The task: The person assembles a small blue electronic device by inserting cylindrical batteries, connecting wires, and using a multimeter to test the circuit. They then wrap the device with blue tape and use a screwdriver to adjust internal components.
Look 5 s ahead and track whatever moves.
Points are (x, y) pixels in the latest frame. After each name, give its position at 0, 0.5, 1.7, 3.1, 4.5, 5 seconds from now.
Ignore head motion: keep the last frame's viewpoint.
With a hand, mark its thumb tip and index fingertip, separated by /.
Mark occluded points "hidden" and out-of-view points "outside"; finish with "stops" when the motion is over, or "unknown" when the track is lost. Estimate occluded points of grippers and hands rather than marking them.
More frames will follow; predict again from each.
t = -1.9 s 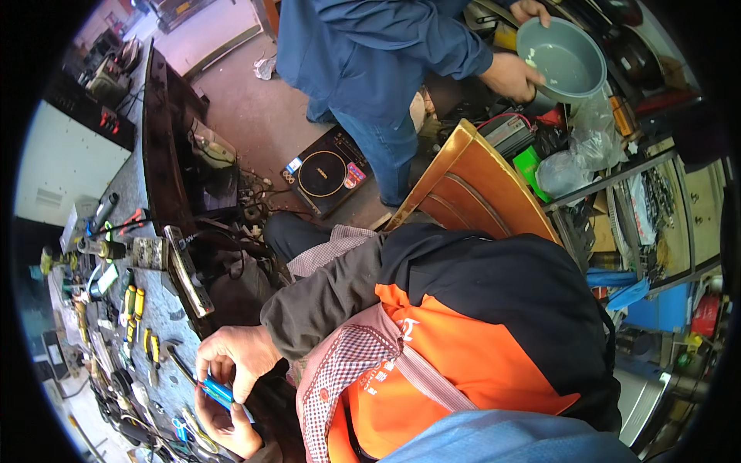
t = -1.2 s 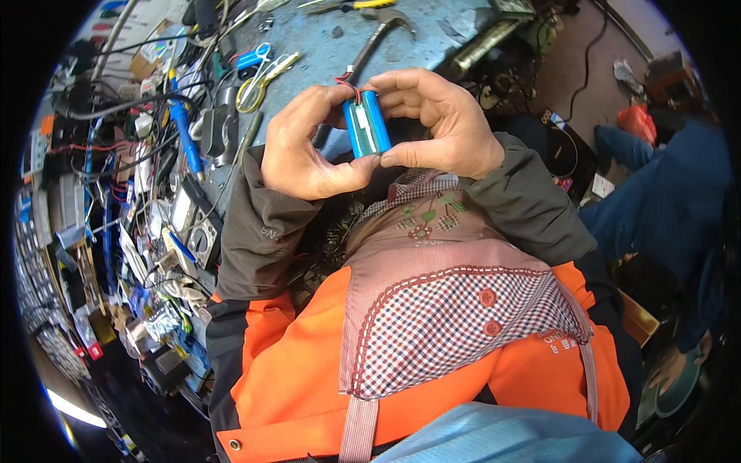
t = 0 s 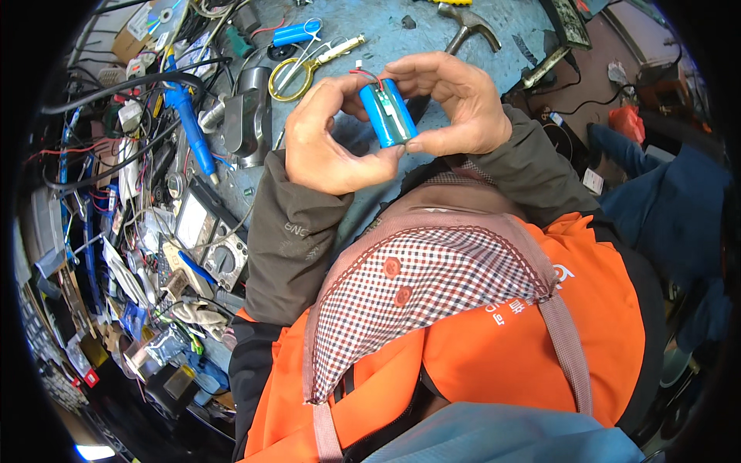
blue two-cell battery pack with green circuit board: (388, 112) (327, 95) (310, 71) (336, 105) (269, 86) (248, 92)
left hand: (394, 144)/(374, 83) (343, 128)/(298, 68) (309, 103)/(298, 55) (349, 143)/(320, 64) (234, 112)/(238, 104) (208, 112)/(218, 104)
right hand: (412, 149)/(386, 70) (359, 120)/(310, 51) (329, 97)/(317, 51) (332, 58)/(319, 69) (296, 48)/(292, 52) (277, 74)/(274, 63)

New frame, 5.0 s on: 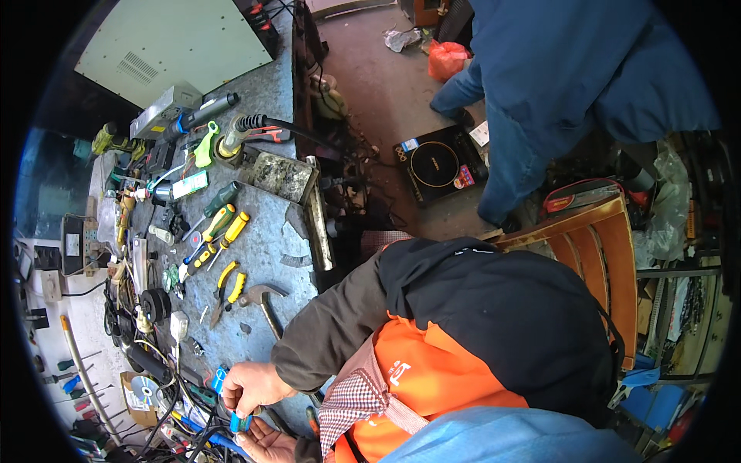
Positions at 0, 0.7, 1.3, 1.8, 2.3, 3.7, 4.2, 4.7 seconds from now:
blue two-cell battery pack with green circuit board: (240, 419) (241, 404) (238, 402) (232, 405) (242, 418) (245, 402) (250, 401) (252, 398)
left hand: (235, 436)/(234, 424) (257, 395)/(235, 407) (246, 399)/(235, 403) (246, 415)/(237, 410) (236, 425)/(233, 419) (261, 395)/(234, 410) (270, 398)/(233, 406) (272, 399)/(233, 405)
right hand: (241, 417)/(233, 409) (234, 387)/(236, 390) (240, 394)/(233, 393) (244, 408)/(241, 398) (252, 415)/(248, 406) (251, 397)/(241, 395) (247, 403)/(233, 399) (245, 400)/(233, 398)

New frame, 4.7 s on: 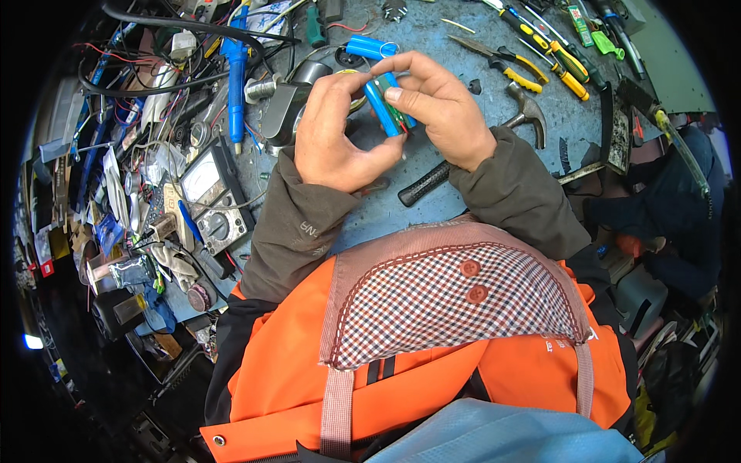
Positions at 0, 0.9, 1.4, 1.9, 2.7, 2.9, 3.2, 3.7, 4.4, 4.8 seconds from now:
blue two-cell battery pack with green circuit board: (390, 104) (312, 81) (285, 52) (297, 70) (304, 81) (303, 84) (376, 98) (359, 90) (374, 93) (352, 78)
left hand: (390, 132)/(371, 75) (293, 91)/(297, 65) (272, 77)/(281, 52) (275, 90)/(282, 61) (281, 96)/(280, 67) (290, 93)/(287, 65) (369, 116)/(348, 67) (384, 119)/(331, 78) (386, 118)/(342, 71) (375, 104)/(321, 69)
right hand: (387, 94)/(373, 72) (333, 111)/(325, 69) (309, 94)/(309, 53) (308, 105)/(301, 55) (323, 112)/(312, 55) (325, 120)/(312, 62) (381, 136)/(378, 65) (388, 107)/(367, 68) (397, 108)/(379, 64) (388, 103)/(371, 70)

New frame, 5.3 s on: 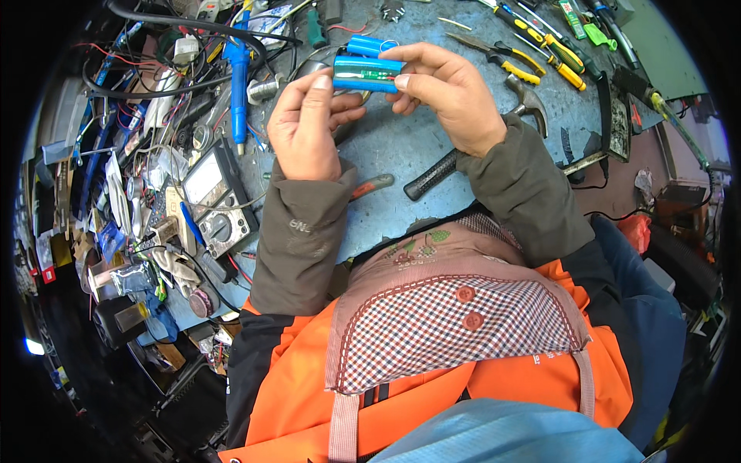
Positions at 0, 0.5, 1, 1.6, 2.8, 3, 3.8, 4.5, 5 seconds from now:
blue two-cell battery pack with green circuit board: (368, 75) (362, 91) (362, 93) (352, 101) (319, 88) (297, 86) (363, 81) (374, 105) (375, 100)
left hand: (322, 83)/(329, 71) (307, 85)/(352, 73) (307, 90)/(354, 73) (293, 94)/(355, 73) (256, 94)/(325, 61) (237, 99)/(311, 62) (349, 94)/(351, 62) (373, 139)/(352, 67) (376, 140)/(354, 64)
right hand: (398, 79)/(379, 60) (397, 91)/(372, 73) (397, 89)/(379, 76) (388, 98)/(371, 87) (406, 59)/(389, 55) (398, 70)/(384, 68) (370, 120)/(369, 65) (390, 138)/(386, 58) (391, 133)/(391, 49)

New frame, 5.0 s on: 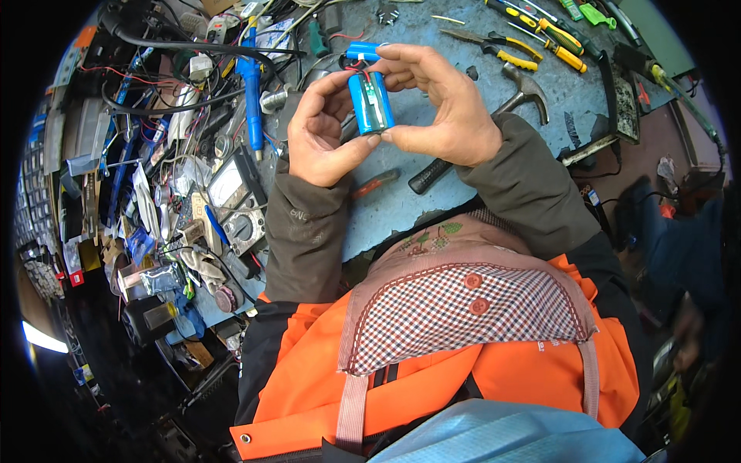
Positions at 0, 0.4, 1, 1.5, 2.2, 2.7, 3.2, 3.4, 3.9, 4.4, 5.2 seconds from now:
blue two-cell battery pack with green circuit board: (370, 102) (374, 102) (402, 136) stops
red multimeter probe with lead: hidden hidden hidden hidden (288, 242) (296, 246) (373, 266) (394, 233) (402, 243) (394, 239) (373, 168)
black power adapter: (241, 266) (241, 266) (241, 266) (241, 266) (241, 266) (241, 266) (241, 266) (241, 266) (241, 266) (224, 297) (232, 274)
left hand: (377, 139)/(350, 70) (382, 136)/(361, 76) (397, 159)/(386, 111) (342, 155)/(327, 113) (218, 213)/(205, 205) (286, 269)/(288, 248) (360, 287)/(350, 278) (296, 288)/(290, 292) (267, 266)/(256, 272) (227, 299)/(229, 292) (221, 292)/(223, 282)
right hand: (389, 131)/(379, 53) (396, 123)/(370, 61) (421, 149)/(394, 105) (439, 146)/(419, 106) (419, 239)/(404, 238) (401, 253)/(381, 250) (356, 302)/(307, 270) (375, 277)/(351, 261) (384, 270)/(372, 266) (384, 253)/(367, 246) (326, 223)/(317, 203)

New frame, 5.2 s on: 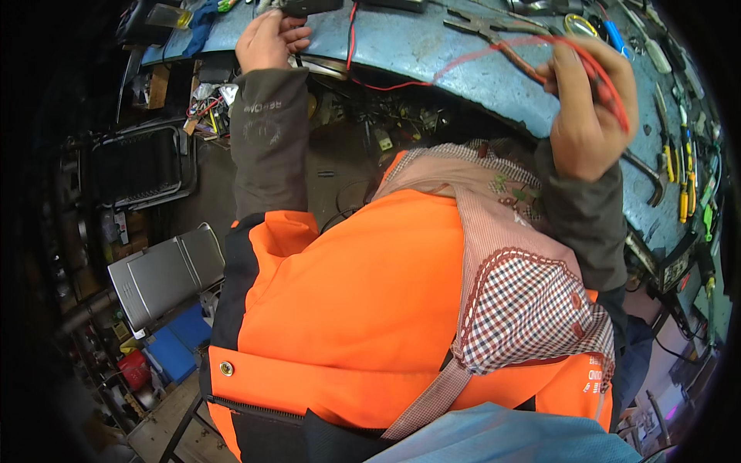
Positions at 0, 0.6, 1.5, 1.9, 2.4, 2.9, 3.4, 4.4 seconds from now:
red multimeter probe with lead: (591, 79) (603, 148) (663, 152) (635, 143) (633, 144) (669, 117) (404, 95) (480, 91)
black power adapter: (310, 6) outside (389, 23) (389, 23) (389, 23) (389, 23) hidden hidden
black multimeter probe with lead: hidden hidden hidden hidden hidden (270, 74) (378, 33) (525, 42)
left hand: (270, 15)/(280, 12) outside (348, 62)/(347, 71) (301, 50)/(306, 60) (291, 51)/(288, 49) (282, 80)/(280, 84) outside outside
right hand: (555, 52)/(564, 37) (608, 169)/(606, 134) (680, 268)/(695, 219) (654, 220)/(655, 178) (638, 197)/(644, 170) (689, 154)/(672, 111) (425, 109)/(407, 84) (498, 108)/(505, 84)

